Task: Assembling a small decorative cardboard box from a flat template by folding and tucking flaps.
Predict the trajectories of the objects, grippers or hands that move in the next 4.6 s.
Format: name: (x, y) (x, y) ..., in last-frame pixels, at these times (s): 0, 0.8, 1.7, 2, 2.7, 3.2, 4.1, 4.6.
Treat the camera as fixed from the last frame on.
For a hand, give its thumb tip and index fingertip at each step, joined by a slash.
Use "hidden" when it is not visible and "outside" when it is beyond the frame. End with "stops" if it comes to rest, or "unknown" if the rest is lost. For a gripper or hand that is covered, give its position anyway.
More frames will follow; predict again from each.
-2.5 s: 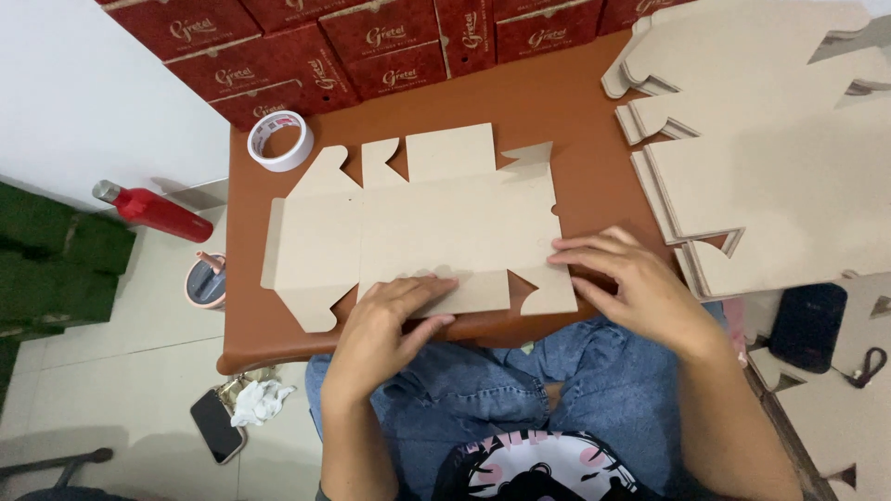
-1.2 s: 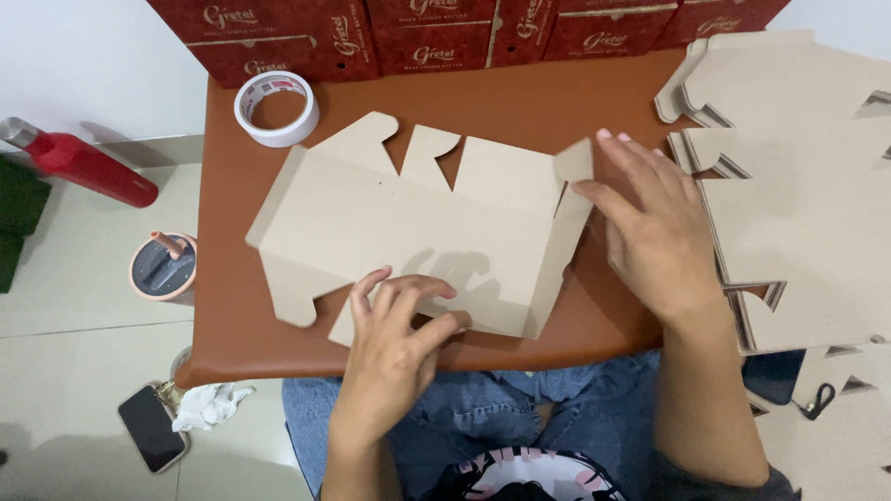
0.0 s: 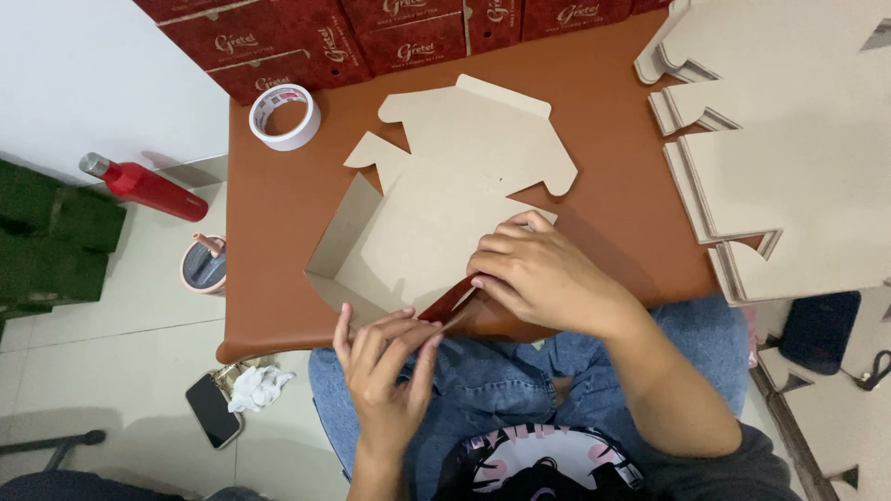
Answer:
decorative cardboard box template: (439, 209) (442, 208) (436, 210) (438, 213) (445, 217) (451, 221) (466, 213) (472, 217)
left hand: (442, 337)/(439, 332) (415, 302)/(409, 275) (430, 302)/(435, 284) (435, 307)/(436, 282) (444, 310)/(451, 292) (456, 305)/(459, 279) (352, 328)/(377, 279) (434, 296)/(448, 295)
right hand: (478, 280)/(478, 281) (569, 248)/(534, 222) (465, 267)/(454, 272) (476, 270)/(462, 271) (485, 283)/(471, 285) (492, 285)/(473, 281) (508, 307)/(509, 293) (496, 285)/(500, 284)

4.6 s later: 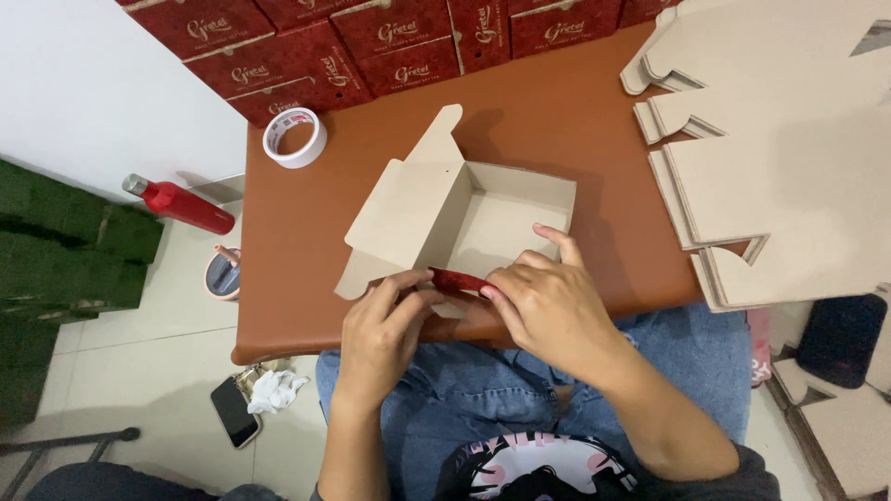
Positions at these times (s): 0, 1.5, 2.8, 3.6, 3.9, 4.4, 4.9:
decorative cardboard box template: (466, 223) (433, 200) (429, 178) (450, 229) stops
left hand: (430, 299)/(443, 297) (372, 256)/(373, 225) (324, 175)/(317, 175) (386, 259)/(356, 212) (388, 257)/(361, 207) (372, 264)/(388, 225) (408, 299)/(403, 244)
right hand: (490, 287)/(495, 287) (499, 293)/(478, 253) (544, 110)/(525, 86) (525, 235)/(514, 172) (526, 236)/(511, 174) (525, 235)/(494, 209) (515, 271)/(501, 229)

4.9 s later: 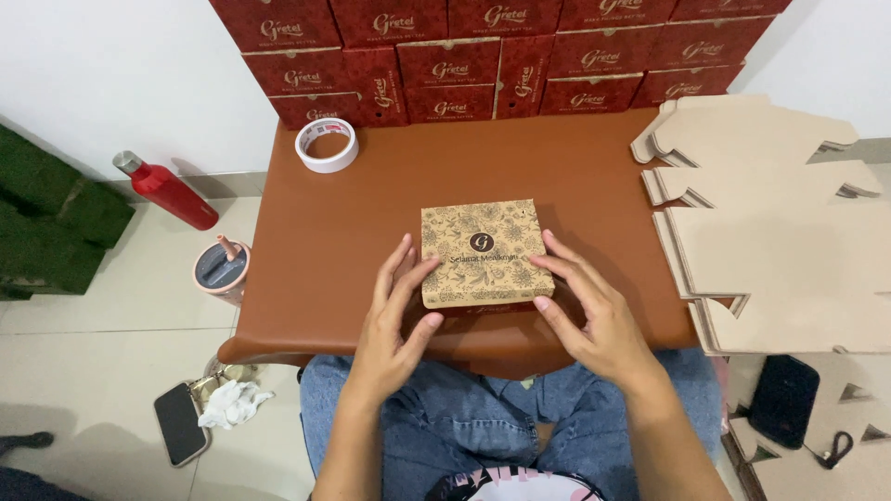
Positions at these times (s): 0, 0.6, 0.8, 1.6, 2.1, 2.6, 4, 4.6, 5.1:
decorative cardboard box template: (483, 256) (479, 248) (480, 247) (461, 230) (411, 169) (367, 149) (314, 144) stops
white tape roll: (326, 145) (326, 145) (326, 145) (326, 145) (311, 146) (301, 214) (318, 206) (313, 218) (313, 218)
left hand: (439, 314)/(439, 262) (444, 296)/(449, 275) (445, 300)/(453, 287) (426, 276)/(436, 263) (338, 171)/(332, 147) (291, 243)/(291, 237) (321, 241)/(311, 218) (465, 294)/(454, 268) (457, 297)/(452, 273)
right hand: (540, 301)/(531, 260) (541, 277)/(525, 274) (539, 283)/(525, 279) (512, 272)/(501, 247) (462, 203)/(442, 182) (417, 183)/(397, 160) (409, 234)/(391, 174) (703, 365)/(703, 305) (745, 378)/(730, 343)

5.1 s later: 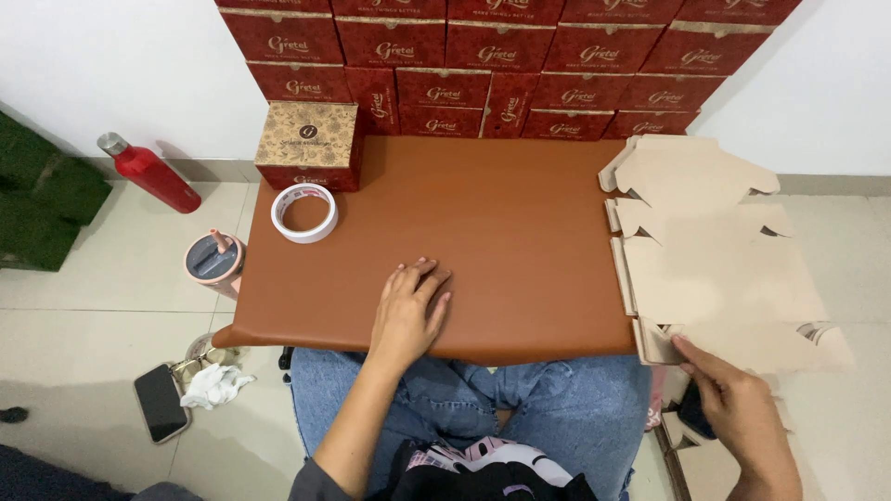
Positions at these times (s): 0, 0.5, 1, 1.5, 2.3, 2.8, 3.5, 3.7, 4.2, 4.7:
decorative cardboard box template: (713, 250) (713, 246) (576, 247) (482, 247) (508, 244) (507, 244) (498, 286) (491, 276) stops
left hand: (447, 296)/(443, 273) (449, 293)/(446, 273) (473, 331)/(456, 261) (421, 338)/(431, 333) (428, 298)/(446, 279) (427, 373)/(435, 296) (395, 364)/(420, 327) (416, 309)/(399, 316) (424, 288)/(403, 259) (426, 285)/(411, 242)
right hand: (691, 376)/(681, 346) (745, 307)/(750, 304) (518, 316)/(509, 306) (527, 342)/(508, 325) (412, 355)/(440, 292) (562, 358)/(546, 313) (604, 377)/(565, 342) (584, 318)/(600, 287) (513, 312)/(536, 267) (503, 302)/(509, 259)

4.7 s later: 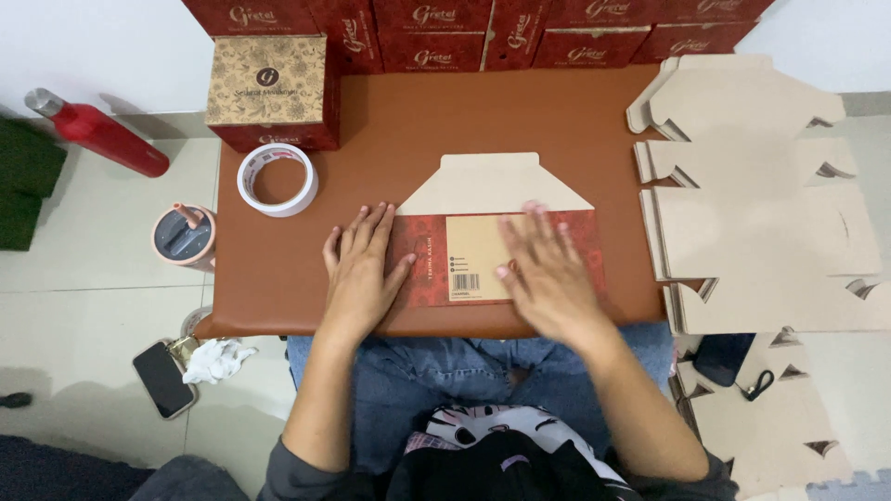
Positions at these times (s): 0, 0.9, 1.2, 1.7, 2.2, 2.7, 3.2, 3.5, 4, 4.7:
decorative cardboard box template: (494, 239) (477, 294) (477, 259) (473, 257) (468, 262) (465, 258) (467, 262) (491, 264) (470, 259) (473, 262)
left hand: (412, 259)/(393, 209) (401, 353)/(414, 304) (405, 260)/(387, 272) (407, 259)/(377, 215) (407, 261)/(421, 187) (414, 247)/(420, 211) (416, 248)/(418, 205) (428, 253)/(403, 198) (445, 269)/(445, 225) (438, 264)/(378, 221)
right hand: (501, 272)/(507, 221) (586, 322)/(562, 313) (539, 248)/(557, 218) (419, 297)/(436, 237) (498, 239)/(495, 190) (469, 240)/(450, 196) (520, 248)/(518, 210) (561, 266)/(598, 236) (485, 287)/(497, 243) (492, 287)/(508, 244)

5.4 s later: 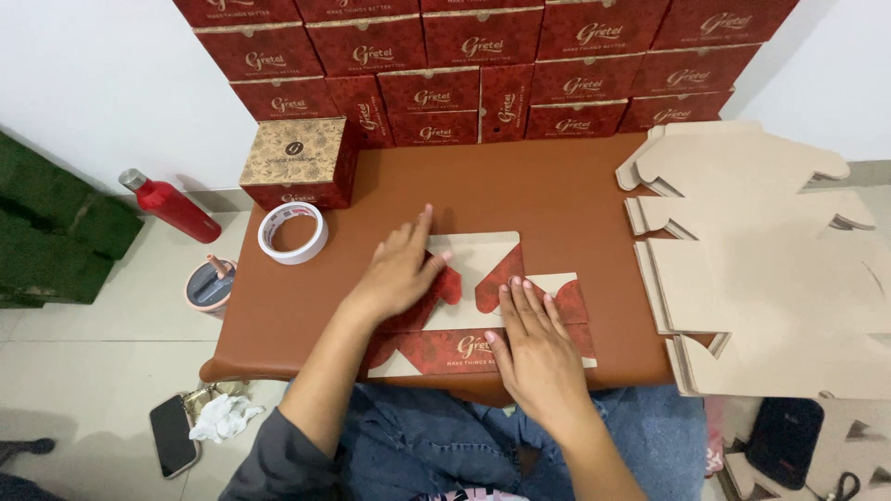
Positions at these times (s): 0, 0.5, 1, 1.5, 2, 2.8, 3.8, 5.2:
decorative cardboard box template: (476, 306) (468, 297) (412, 305) (453, 296) (473, 296) (459, 290) (454, 275) (460, 296)
left hand: (446, 254)/(424, 207) (397, 217)/(396, 216) (250, 272)/(241, 265) (297, 342)/(277, 330) (420, 397)/(433, 340) (412, 380)/(428, 340) (412, 316)/(403, 289) (458, 372)/(466, 328)
right hand: (489, 335)/(507, 290) (431, 412)/(435, 356) (569, 341)/(546, 345) (613, 369)/(589, 343) (604, 376)/(592, 344) (549, 344)/(546, 326) (433, 361)/(426, 322) (623, 349)/(555, 337)

